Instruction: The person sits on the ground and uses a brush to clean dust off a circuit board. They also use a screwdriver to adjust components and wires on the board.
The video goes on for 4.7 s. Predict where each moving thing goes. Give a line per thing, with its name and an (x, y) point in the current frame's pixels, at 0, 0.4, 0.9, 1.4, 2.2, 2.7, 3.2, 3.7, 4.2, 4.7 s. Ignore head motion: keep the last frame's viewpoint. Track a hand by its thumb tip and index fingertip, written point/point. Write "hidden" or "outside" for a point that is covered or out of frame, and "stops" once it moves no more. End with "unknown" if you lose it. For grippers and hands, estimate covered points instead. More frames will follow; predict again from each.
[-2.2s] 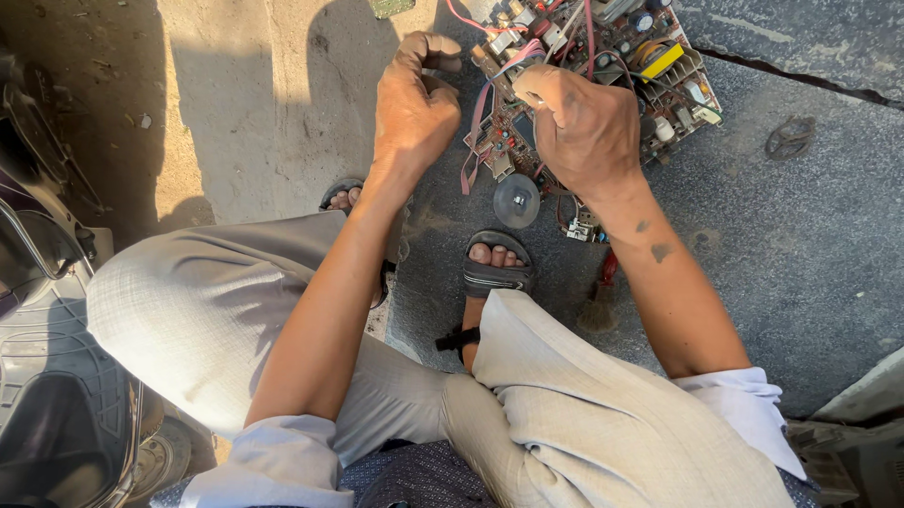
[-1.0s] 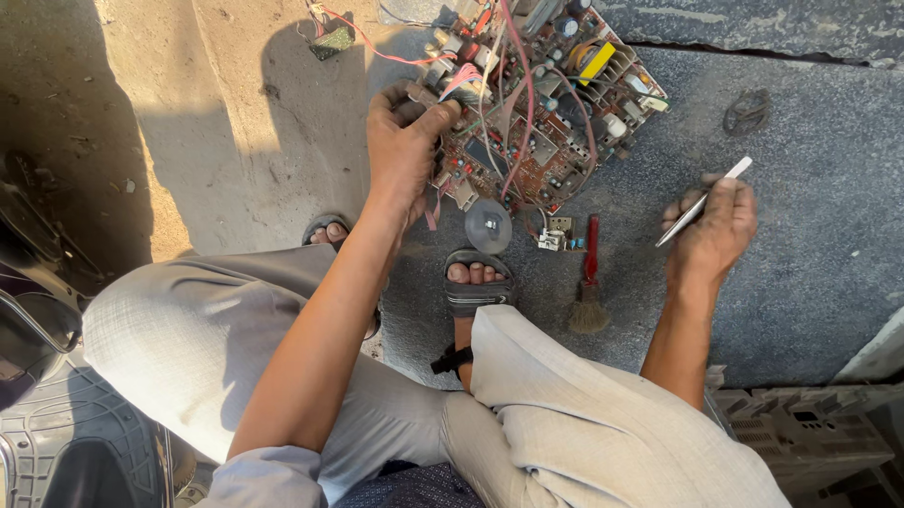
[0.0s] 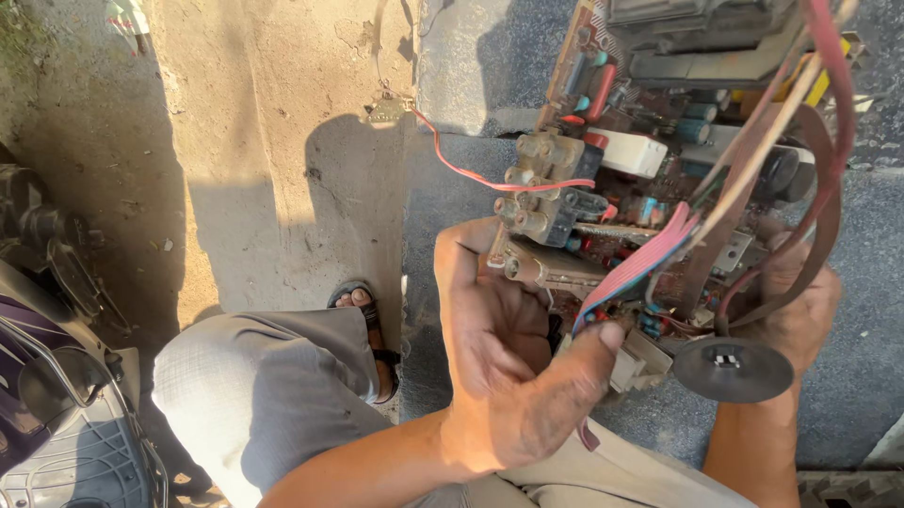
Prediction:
brown circuit board with attached wires: (664, 176) (639, 186) (640, 178) (671, 238) (593, 180) (588, 182) (585, 213) (549, 205) (554, 200) (562, 207)
metal tweezers: hidden hidden hidden hidden (746, 206) (736, 263) (749, 291) stops
red-handled paintbrush: (603, 377) (603, 377) (603, 377) (603, 377) (603, 377) (603, 377) (603, 377) (744, 381) (699, 379) (637, 374)
left hand: (601, 325)/(528, 235) (577, 335)/(512, 280) (603, 391)/(509, 273) (576, 401)/(549, 288) (524, 236)/(507, 201) (531, 244)/(505, 204) (508, 247)/(490, 197) (469, 217)/(449, 168) (484, 232)/(439, 170) (486, 258)/(475, 238)
right hand: (784, 241)/(745, 233) (729, 251)/(707, 236) (735, 244)/(734, 194) (760, 256)/(745, 220) (733, 190)/(722, 213) (732, 263)/(732, 270) (601, 327)/(632, 319) (756, 302)/(754, 293) (675, 299)/(697, 279) (616, 310)/(626, 295)

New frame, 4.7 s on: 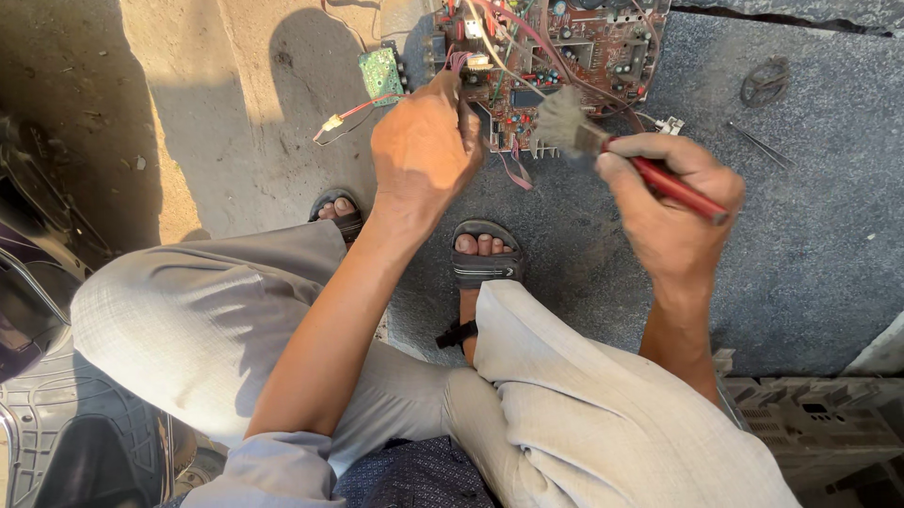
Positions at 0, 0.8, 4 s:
red-handled paintbrush: (629, 158) (674, 154) (743, 69)
left hand: (471, 118)/(459, 92) (472, 84)/(495, 21) (489, 57)/(504, 45)
right hand: (610, 153)/(622, 138) (608, 171)/(662, 108) (647, 121)/(708, 5)

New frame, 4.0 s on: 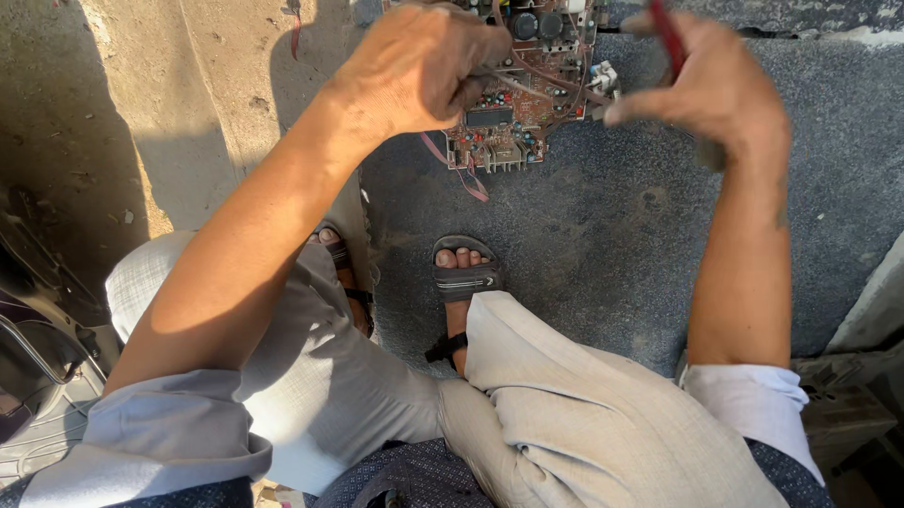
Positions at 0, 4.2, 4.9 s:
brown circuit board with attached wires: (516, 63) hidden (546, 23)
red-handled paintbrush: (678, 63) (456, 64) (466, 27)
right hand: (611, 120)/(647, 19) (468, 27)/(466, 31) outside

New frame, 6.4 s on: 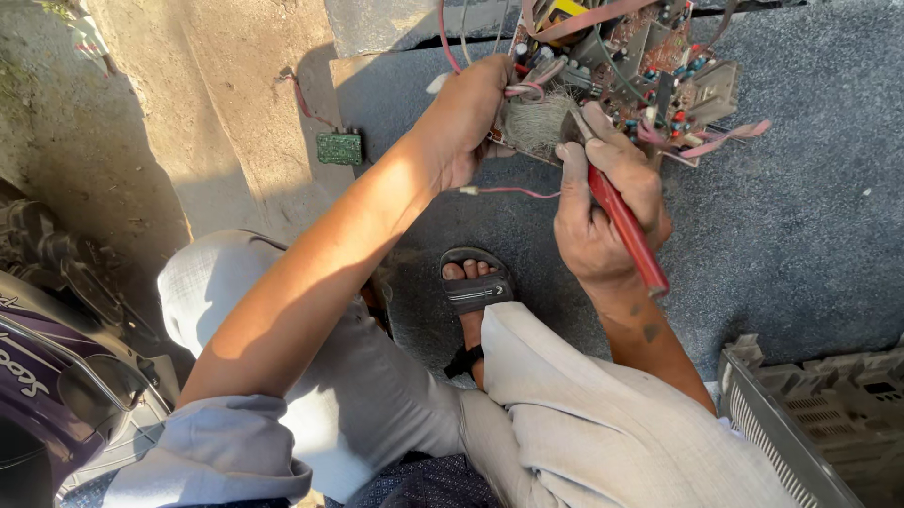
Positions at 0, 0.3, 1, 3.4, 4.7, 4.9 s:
brown circuit board with attached wires: (614, 56) (632, 59) (634, 50) outside outside outside
red-handled paintbrush: (593, 183) (619, 179) (723, 122) hidden (668, 86) (677, 93)
left hand: (507, 71)/(528, 92) (523, 92)/(542, 108) (544, 175)/(543, 85) (503, 147)/(481, 18) (493, 125)/(459, 12) (495, 119)/(457, 5)
right hand: (550, 155)/(580, 153) (584, 143)/(612, 137) (670, 107)/(689, 108) unknown

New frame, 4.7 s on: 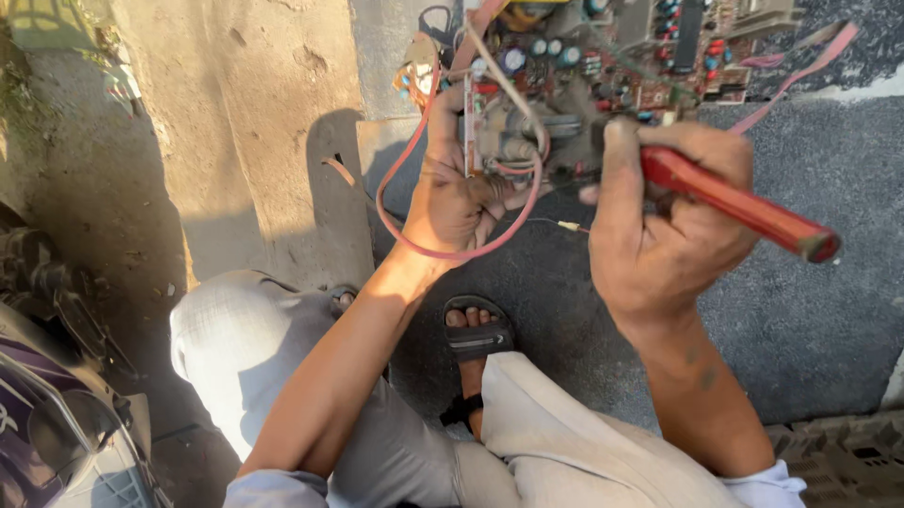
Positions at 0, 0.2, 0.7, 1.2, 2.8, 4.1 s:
brown circuit board with attached wires: (607, 42) (594, 49) (589, 54) (606, 38) (621, 70) (534, 128)
red-handled paintbrush: (671, 169) (677, 174) (753, 228) (839, 289) hidden (627, 253)
left hand: (506, 188)/(483, 93) (508, 183)/(481, 87) (502, 182)/(442, 57) (482, 202)/(450, 95) (463, 210)/(443, 142) (458, 189)/(445, 136)
right hand: (601, 134)/(628, 144) (612, 146)/(641, 156) (878, 264)/outside (856, 301)/(895, 306) unknown

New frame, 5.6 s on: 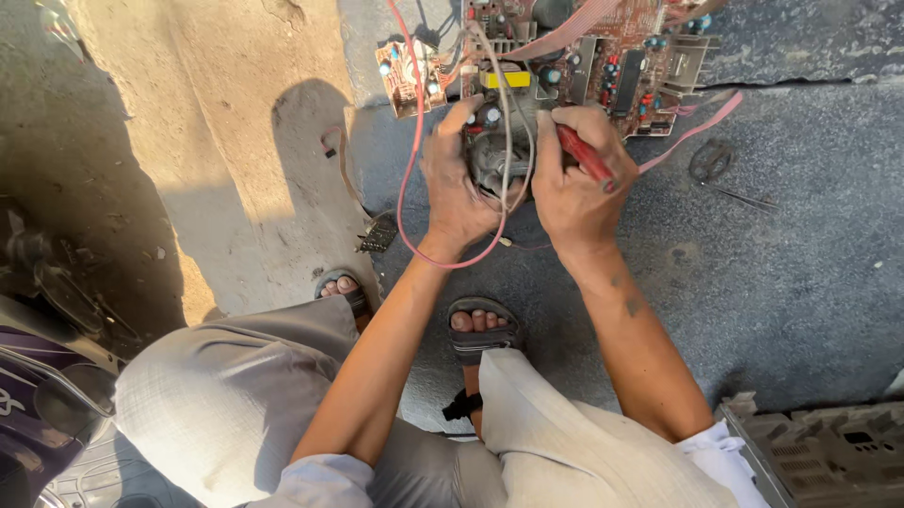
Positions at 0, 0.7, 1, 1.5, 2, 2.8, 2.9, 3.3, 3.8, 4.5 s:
brown circuit board with attached wires: (572, 63) (575, 87) (605, 95) (787, 114) (798, 77) (686, 102) (659, 112) (717, 133) (741, 126) (737, 141)
red-handled paintbrush: (568, 138) (608, 125) (611, 165) outside outside (676, 284) (725, 234) (790, 265) outside outside
left hand: (532, 179)/(480, 113) (540, 179)/(500, 139) (555, 192)/(521, 153) (594, 305)/(564, 227) (563, 305)/(534, 221) (549, 276)/(530, 216) (542, 273)/(526, 221) (566, 302)/(552, 246) (557, 305)/(520, 240) (543, 302)/(514, 243)
right hand: (544, 120)/(561, 125) (550, 131)/(562, 131) (583, 139)/(595, 148) outside outside (647, 233)/(681, 234) (654, 202)/(680, 200) (729, 217)/(774, 222) outside outside

